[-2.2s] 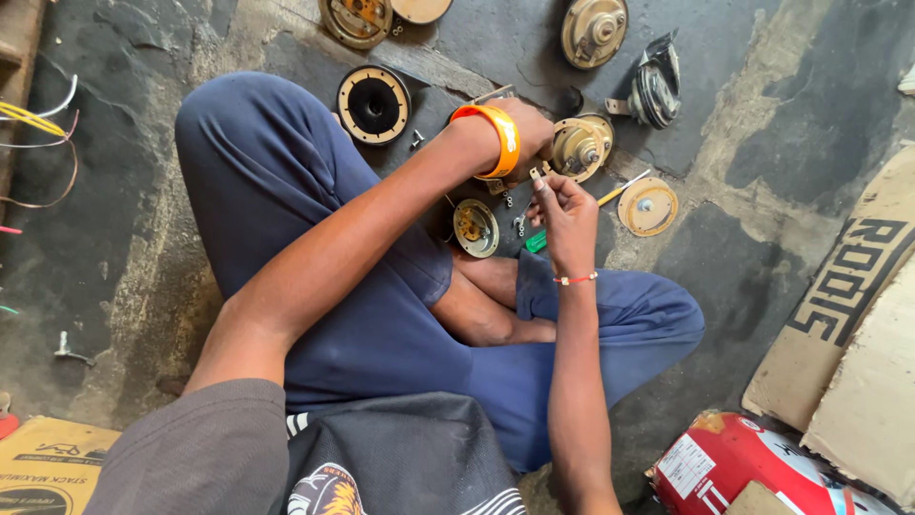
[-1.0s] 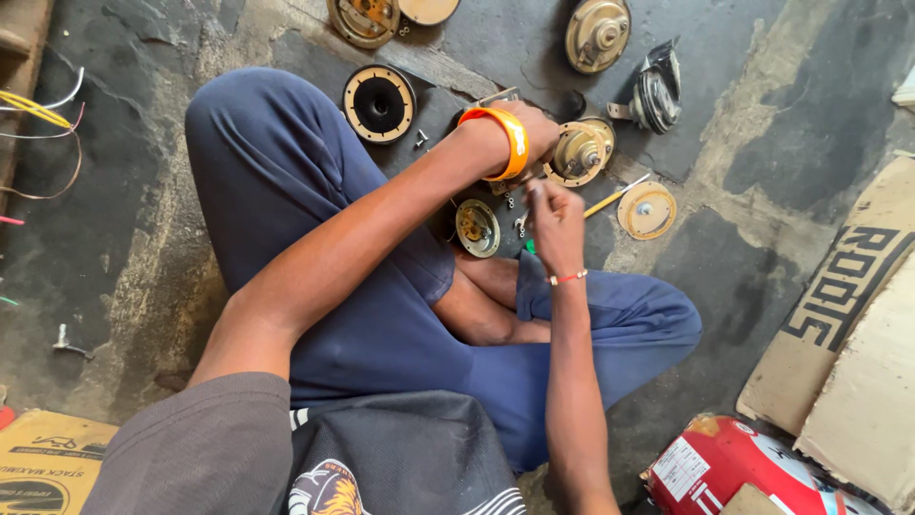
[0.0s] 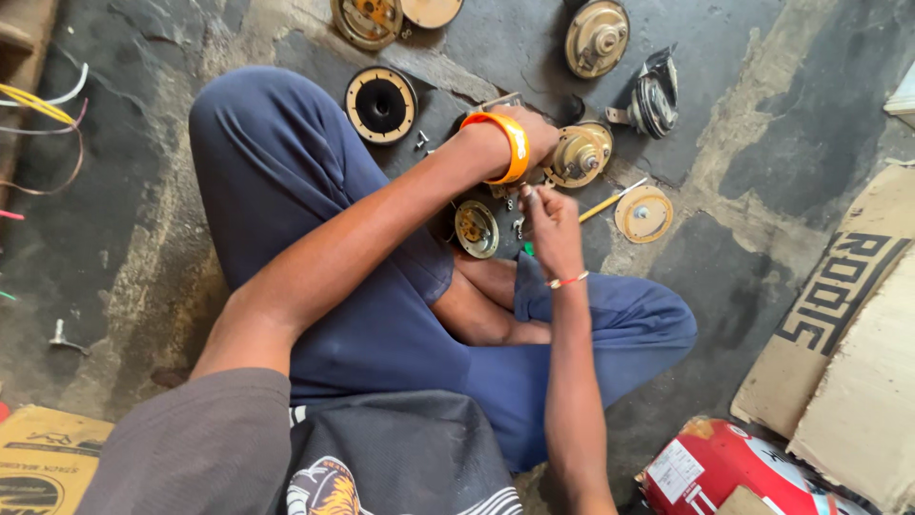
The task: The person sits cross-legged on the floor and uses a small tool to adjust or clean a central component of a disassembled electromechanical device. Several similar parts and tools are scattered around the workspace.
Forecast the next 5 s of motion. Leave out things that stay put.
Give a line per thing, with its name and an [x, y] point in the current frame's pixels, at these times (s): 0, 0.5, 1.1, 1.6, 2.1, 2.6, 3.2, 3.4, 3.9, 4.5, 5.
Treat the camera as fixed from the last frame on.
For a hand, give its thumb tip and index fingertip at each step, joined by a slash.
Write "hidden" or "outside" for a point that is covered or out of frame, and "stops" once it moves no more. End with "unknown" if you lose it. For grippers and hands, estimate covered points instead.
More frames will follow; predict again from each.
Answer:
small flat metal contact strip: [525, 187] [528, 184] [534, 181] [577, 173] [577, 176] [544, 182] [538, 178] [533, 179] [575, 174] [542, 178] [533, 174]
left hand: [524, 174]/[534, 160] [517, 179]/[539, 162] [530, 169]/[536, 154] [524, 171]/[535, 151] [515, 179]/[534, 163] [515, 179]/[529, 156] [512, 184]/[530, 164] [517, 186]/[532, 164] [512, 186]/[529, 163] stops
right hand: [525, 188]/[520, 212] [532, 185]/[527, 210] [537, 184]/[528, 206] [576, 177]/[562, 184] [582, 181]/[568, 176] [547, 189]/[549, 182] [542, 179]/[547, 188] [539, 180]/[544, 188] [579, 176]/[585, 180] [543, 183]/[545, 185] [537, 179]/[536, 188]

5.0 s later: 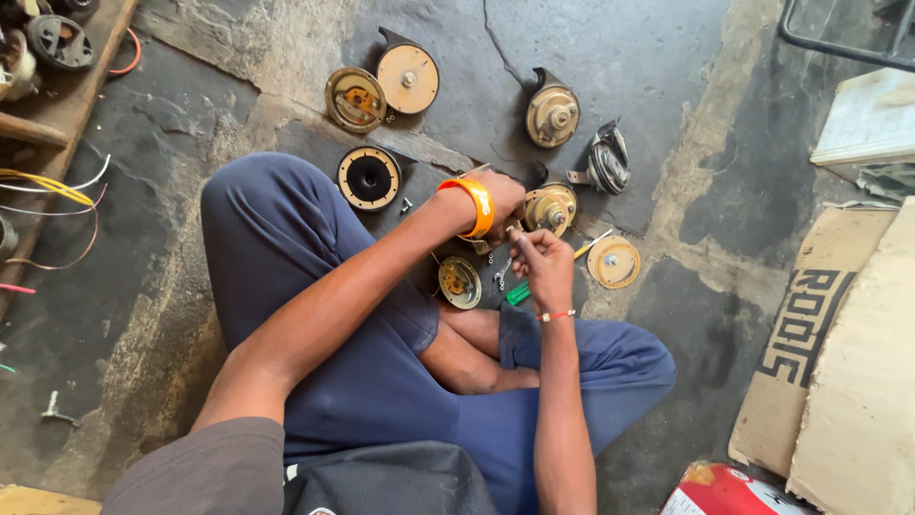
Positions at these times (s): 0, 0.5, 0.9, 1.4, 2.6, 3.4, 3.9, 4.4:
small flat metal contact strip: [512, 232] [520, 224] [513, 227] [507, 235] [518, 227] [507, 234] [560, 225] [540, 235]
left hand: [490, 242]/[510, 222] [493, 236]/[514, 222] [489, 239]/[506, 221] [506, 232]/[520, 208] [504, 228]/[513, 223] [501, 235]/[508, 222] stops
right hand: [516, 236]/[515, 244] [522, 228]/[523, 243] [518, 229]/[519, 243] [515, 237]/[515, 250] [522, 231]/[524, 246] [512, 238]/[511, 248] [565, 231]/[559, 238] [547, 241]/[545, 229]

